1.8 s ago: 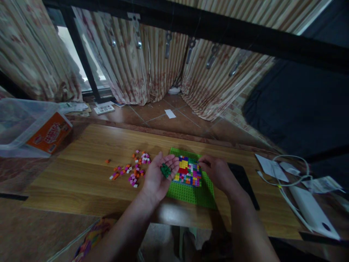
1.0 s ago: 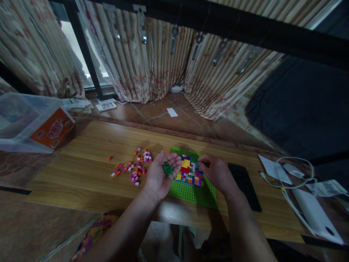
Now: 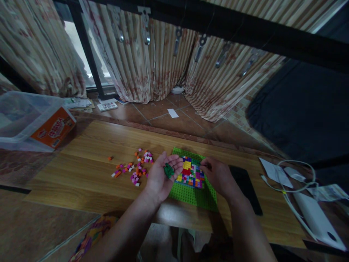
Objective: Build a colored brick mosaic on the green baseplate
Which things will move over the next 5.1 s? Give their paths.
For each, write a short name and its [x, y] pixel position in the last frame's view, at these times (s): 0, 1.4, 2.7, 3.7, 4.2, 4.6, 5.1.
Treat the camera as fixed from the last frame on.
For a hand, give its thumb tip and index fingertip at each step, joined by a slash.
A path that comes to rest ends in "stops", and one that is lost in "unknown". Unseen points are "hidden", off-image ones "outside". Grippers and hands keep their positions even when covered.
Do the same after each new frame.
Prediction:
small dark green brick: hidden hidden hidden hidden [199, 162] [193, 166] [193, 164]
left hand: [166, 153]/[176, 157] [167, 154]/[176, 157] [166, 150]/[183, 157] [162, 148]/[182, 152] [163, 150]/[176, 154] [164, 150]/[174, 154] [162, 150]/[172, 153]
right hand: [202, 167]/[202, 169] [199, 165]/[199, 162] [201, 160]/[198, 159] [181, 173]/[179, 173] [201, 164]/[198, 161] [196, 167]/[192, 165] [194, 166]/[191, 165]

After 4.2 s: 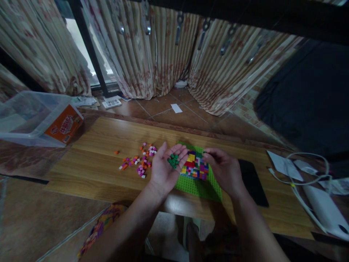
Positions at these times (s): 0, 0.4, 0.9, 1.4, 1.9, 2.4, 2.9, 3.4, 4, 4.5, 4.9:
handful of dark green bricks: [173, 160] [171, 160] [169, 159] [169, 159] [169, 160] [174, 161] [180, 164] [170, 161] stops
small dark green brick: [203, 154] [197, 158] [196, 156] [199, 155] hidden hidden hidden hidden hidden hidden hidden
left hand: [167, 143]/[180, 146] [167, 143]/[177, 146] [165, 142]/[176, 145] [165, 142]/[175, 146] [166, 142]/[175, 146] [167, 142]/[183, 147] [170, 143]/[189, 147] [166, 143]/[176, 148] stops
right hand: [204, 155]/[202, 153] [200, 159]/[196, 158] [198, 158]/[195, 157] [201, 155]/[199, 157] [196, 153]/[196, 152] [201, 151]/[199, 148] [187, 160]/[183, 157] [206, 156]/[205, 155] [201, 159]/[198, 159] [205, 155]/[204, 156] [200, 153]/[198, 153]

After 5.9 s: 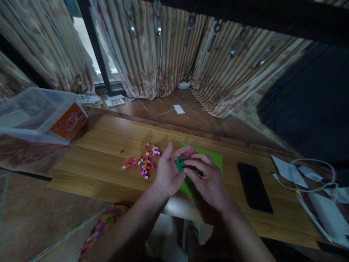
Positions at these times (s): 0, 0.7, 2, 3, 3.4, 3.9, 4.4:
handful of dark green bricks: [180, 164] [174, 163] [176, 163] [186, 169] [188, 170] [175, 164] [176, 164]
small dark green brick: hidden hidden hidden hidden hidden [215, 160] [207, 161]
left hand: [170, 143]/[189, 149] [170, 144]/[182, 148] [174, 145]/[186, 150] [178, 146]/[196, 153] [183, 147]/[199, 154] [174, 145]/[185, 150] [173, 145]/[186, 150]
right hand: [186, 169]/[182, 166] [213, 162]/[210, 163] [204, 160]/[206, 157] [192, 167]/[186, 165] [193, 168]/[187, 165] [217, 162]/[215, 161] [209, 162]/[206, 161]

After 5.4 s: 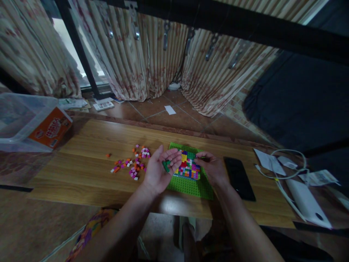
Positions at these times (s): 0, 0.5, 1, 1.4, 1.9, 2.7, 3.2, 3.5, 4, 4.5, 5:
handful of dark green bricks: [166, 165] [170, 166] [163, 165] [161, 169] [162, 168] [161, 168] [163, 167] [166, 169] [164, 171] [160, 169] [162, 169]
small dark green brick: hidden hidden hidden hidden hidden hidden hidden hidden hidden [198, 155] [190, 158]
left hand: [163, 146]/[176, 151] [161, 144]/[180, 149] [156, 145]/[170, 149] [164, 153]/[169, 155] [165, 153]/[170, 155] [163, 152]/[169, 155] [157, 145]/[171, 151] [158, 145]/[174, 152] [160, 147]/[177, 152] [159, 150]/[168, 154] [161, 150]/[170, 154]
right hand: [194, 160]/[198, 157] [178, 165]/[172, 161] [187, 158]/[185, 156] [194, 159]/[189, 158] [190, 159]/[185, 157] [189, 155]/[190, 152] [191, 155]/[190, 149] [172, 166]/[169, 160] [166, 166]/[165, 166] [199, 157]/[197, 155] [193, 159]/[189, 160]

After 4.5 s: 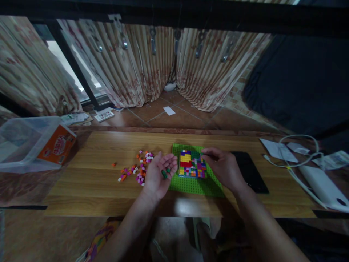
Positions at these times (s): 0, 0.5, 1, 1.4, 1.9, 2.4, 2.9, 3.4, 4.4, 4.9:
small dark green brick: [202, 154] [194, 158] [198, 155] [195, 155] hidden hidden hidden hidden hidden hidden
small dark green brick: hidden hidden hidden hidden hidden hidden [182, 163] [201, 156] [199, 156] hidden
left hand: [162, 153]/[172, 156] [164, 153]/[174, 156] [163, 153]/[173, 156] [164, 152]/[173, 156] [164, 152]/[174, 155] [161, 149]/[179, 151] [159, 149]/[176, 150] [165, 152]/[175, 155] [163, 152]/[172, 155] [163, 152]/[172, 154]
right hand: [203, 156]/[201, 154] [197, 158]/[194, 159] [200, 156]/[197, 154] [197, 155]/[198, 151] [195, 155]/[195, 152] [185, 167]/[179, 165] [184, 166]/[181, 166] [203, 159]/[200, 157] [201, 157]/[199, 157] [196, 155]/[197, 152]

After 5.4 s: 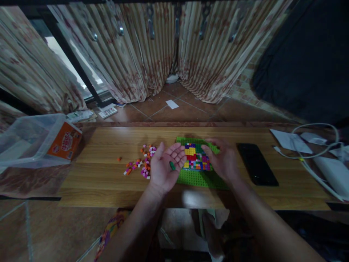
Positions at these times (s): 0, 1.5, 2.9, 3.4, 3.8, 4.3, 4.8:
small dark green brick: hidden hidden [178, 160] [201, 149] [204, 150] [197, 153] [199, 152]
left hand: [163, 142]/[178, 145] [166, 142]/[179, 144] [165, 141]/[186, 143] [161, 141]/[173, 143] [170, 145]/[177, 148] [177, 151]/[180, 152] [175, 150]/[180, 152]
right hand: [203, 147]/[205, 143] [207, 152]/[204, 153] [182, 164]/[177, 161] [204, 152]/[200, 149] [207, 152]/[204, 151] [201, 155]/[196, 156] [202, 153]/[199, 153]

